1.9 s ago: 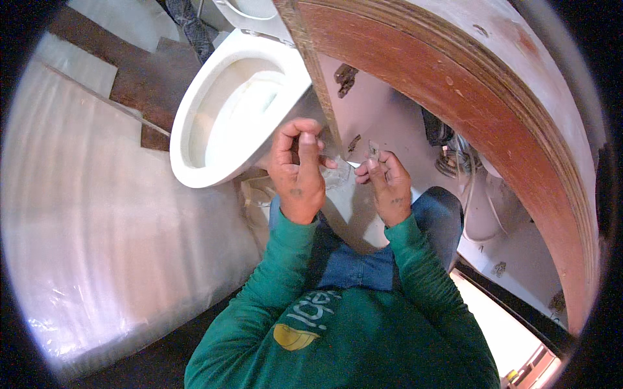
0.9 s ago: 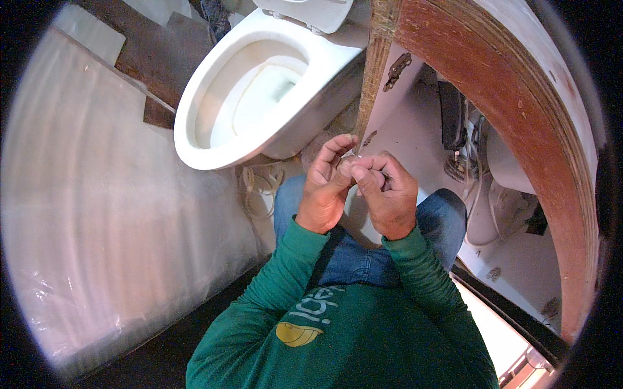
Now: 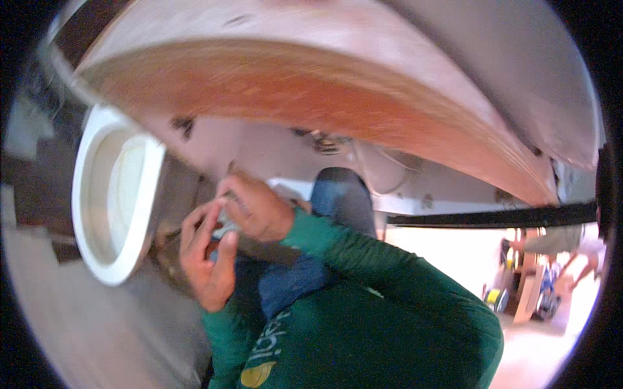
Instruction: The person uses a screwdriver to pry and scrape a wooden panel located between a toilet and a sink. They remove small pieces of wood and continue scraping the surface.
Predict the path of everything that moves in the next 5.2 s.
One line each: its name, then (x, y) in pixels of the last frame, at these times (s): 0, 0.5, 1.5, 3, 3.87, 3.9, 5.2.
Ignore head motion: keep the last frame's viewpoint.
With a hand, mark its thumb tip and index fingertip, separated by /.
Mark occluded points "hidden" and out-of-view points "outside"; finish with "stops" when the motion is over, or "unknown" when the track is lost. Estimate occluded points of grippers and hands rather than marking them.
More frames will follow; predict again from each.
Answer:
small metal hinge: (258, 195) (266, 190) (283, 165) hidden hidden hidden hidden
left hand: (230, 233)/(217, 206) (158, 224)/(184, 229) (122, 125)/(148, 113) (66, 108)/(52, 82) (88, 118)/(91, 106) (95, 109)/(96, 101) outside/(255, 353)
right hand: (222, 205)/(222, 195) (245, 193)/(249, 198) (269, 167)/(273, 177) (296, 248)/(287, 246) (347, 261)/(349, 267) (347, 260)/(349, 266) (458, 388)/(457, 356)

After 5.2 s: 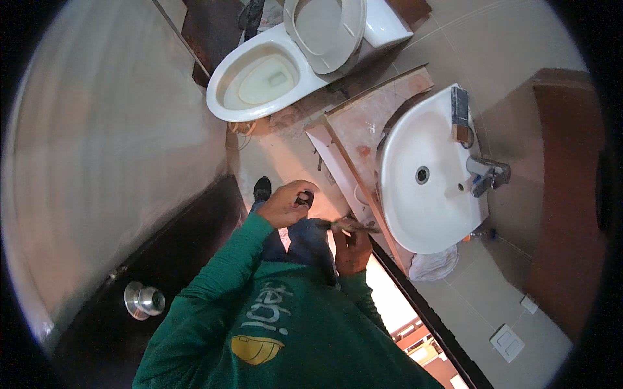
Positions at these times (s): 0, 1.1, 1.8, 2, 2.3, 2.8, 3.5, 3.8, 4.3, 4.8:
green-handled flat file: (349, 228) (404, 160) (317, 122) (295, 119) (304, 92) (309, 85) (301, 93) (305, 88) (314, 90) (315, 90)
left hand: (306, 207)/(312, 191) (310, 114)/(313, 107) (294, 116)/(288, 102) (278, 107)/(280, 91) (310, 69)/(302, 76) (314, 73)/(310, 79) (301, 74)/(299, 84) (307, 68)/(307, 80) (324, 70)/(322, 80) (326, 81)/(322, 86)
right hand: (338, 229)/(343, 223) (404, 153)/(392, 157) (360, 155)/(356, 153) (333, 156)/(328, 152) (312, 139)/(308, 141) (314, 137)/(335, 136) (322, 134)/(338, 126) (319, 132)/(333, 127) (317, 131)/(330, 127) (317, 134)/(327, 132)

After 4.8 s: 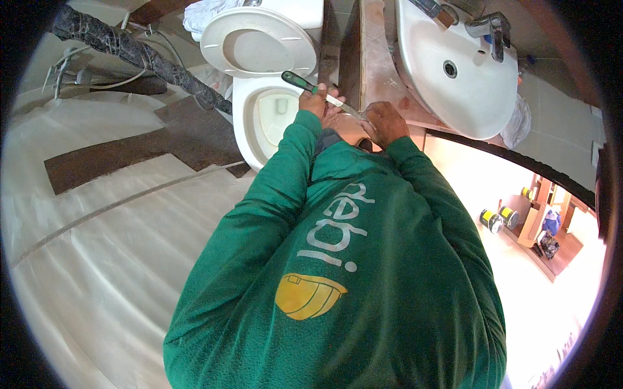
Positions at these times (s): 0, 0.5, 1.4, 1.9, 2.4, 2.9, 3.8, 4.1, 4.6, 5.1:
green-handled flat file: (325, 96) (320, 93) (326, 89) (331, 88) (333, 84) (337, 81) (339, 85) (341, 83) (345, 84) (349, 79)
left hand: (324, 84)/(324, 87) (319, 85)/(316, 87) (325, 78)/(322, 83) (328, 78)/(325, 80) (336, 78)/(333, 78) (344, 76)/(338, 76) (343, 76)/(340, 77) (348, 75)/(344, 76) stops
right hand: (363, 124)/(368, 115) (361, 125)/(368, 112) (361, 122)/(368, 107) (362, 121)/(369, 103) (362, 117)/(371, 101) (365, 118)/(371, 102) (365, 123)/(372, 105) (363, 123)/(372, 104) (364, 120)/(374, 104) (366, 120)/(377, 96)

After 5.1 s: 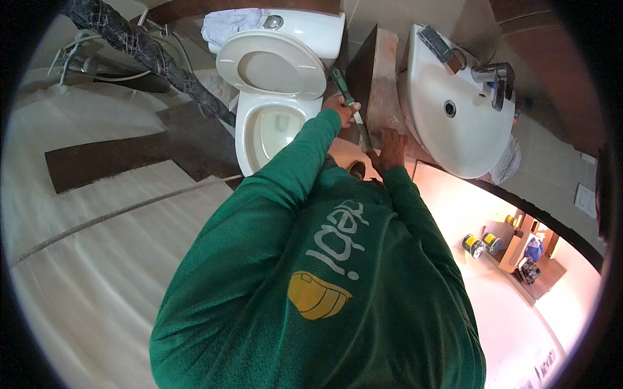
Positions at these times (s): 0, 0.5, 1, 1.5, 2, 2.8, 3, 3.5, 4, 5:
green-handled flat file: (353, 110) (351, 108) (353, 107) (354, 105) (355, 101) (357, 99) (356, 95) (356, 98) (355, 93) (354, 89)
left hand: (355, 107)/(347, 106) (357, 103)/(351, 105) (357, 101)/(349, 102) (360, 100)/(353, 101) (360, 96)/(351, 98) (363, 92)/(352, 92) (360, 89)/(348, 89) (360, 91)/(349, 93) (360, 90)/(348, 90) (355, 84)/(346, 83)
right hand: (365, 151)/(378, 130) (367, 147)/(378, 129) (369, 145)/(379, 127) (366, 143)/(379, 127) (363, 144)/(379, 126) (370, 138)/(381, 125) (368, 136)/(380, 122) (367, 134)/(381, 122) (366, 134)/(381, 122) (367, 129)/(382, 118)

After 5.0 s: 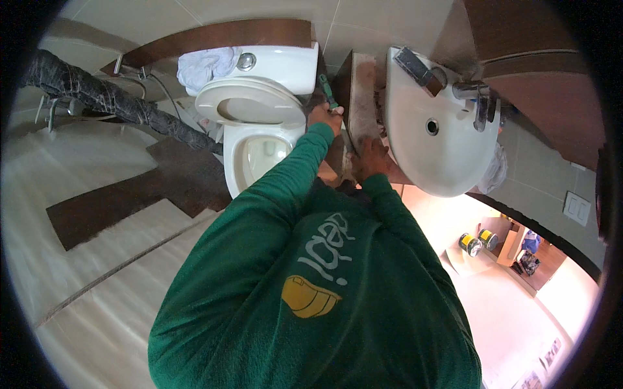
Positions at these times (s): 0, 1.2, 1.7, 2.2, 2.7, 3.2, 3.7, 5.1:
green-handled flat file: (339, 115) (341, 105) (344, 96) (345, 91) (345, 90) (338, 95) (336, 151) (418, 191)
left hand: (339, 110)/(330, 108) (343, 102)/(330, 98) (346, 92)/(332, 89) (347, 86)/(336, 85) (346, 84)/(332, 84) (340, 93)/(331, 92) (333, 159)/(336, 141) (373, 145)/(360, 134)
right hand: (352, 156)/(367, 144) (355, 145)/(366, 133) (351, 137)/(367, 129) (354, 132)/(368, 125) (356, 129)/(366, 121) (352, 137)/(371, 120) (399, 167)/(400, 158) (439, 223)/(437, 208)

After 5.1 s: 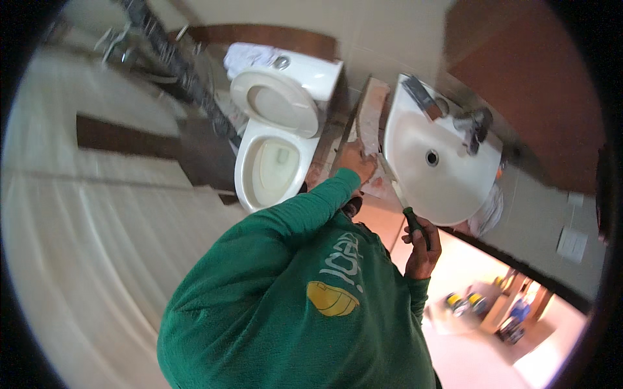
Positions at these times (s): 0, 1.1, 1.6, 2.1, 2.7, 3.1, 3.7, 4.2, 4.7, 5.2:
green-handled flat file: (401, 197) (417, 170) (405, 178) (382, 185) (388, 191) (378, 179) (318, 131) (321, 133) (327, 146) (299, 129)
small dark screw: hidden hidden hidden hidden hidden (317, 139) hidden hidden (289, 160) hidden
left hand: (370, 158)/(360, 147) (366, 204)/(357, 192) (337, 177)/(329, 179) (345, 188)/(334, 176) (317, 171)/(312, 171) (318, 147)/(322, 157) (285, 133)/(302, 133) (286, 140)/(305, 143) (304, 166)/(305, 161) (304, 144)/(307, 142)
right hand: (418, 231)/(419, 219) (416, 200)/(412, 193) (403, 197)/(402, 200) (377, 209)/(382, 205) (373, 216)/(376, 215) (366, 200)/(367, 200) (307, 144)/(317, 135) (316, 144)/(327, 135) (317, 171)/(322, 163) (308, 175)/(312, 146)

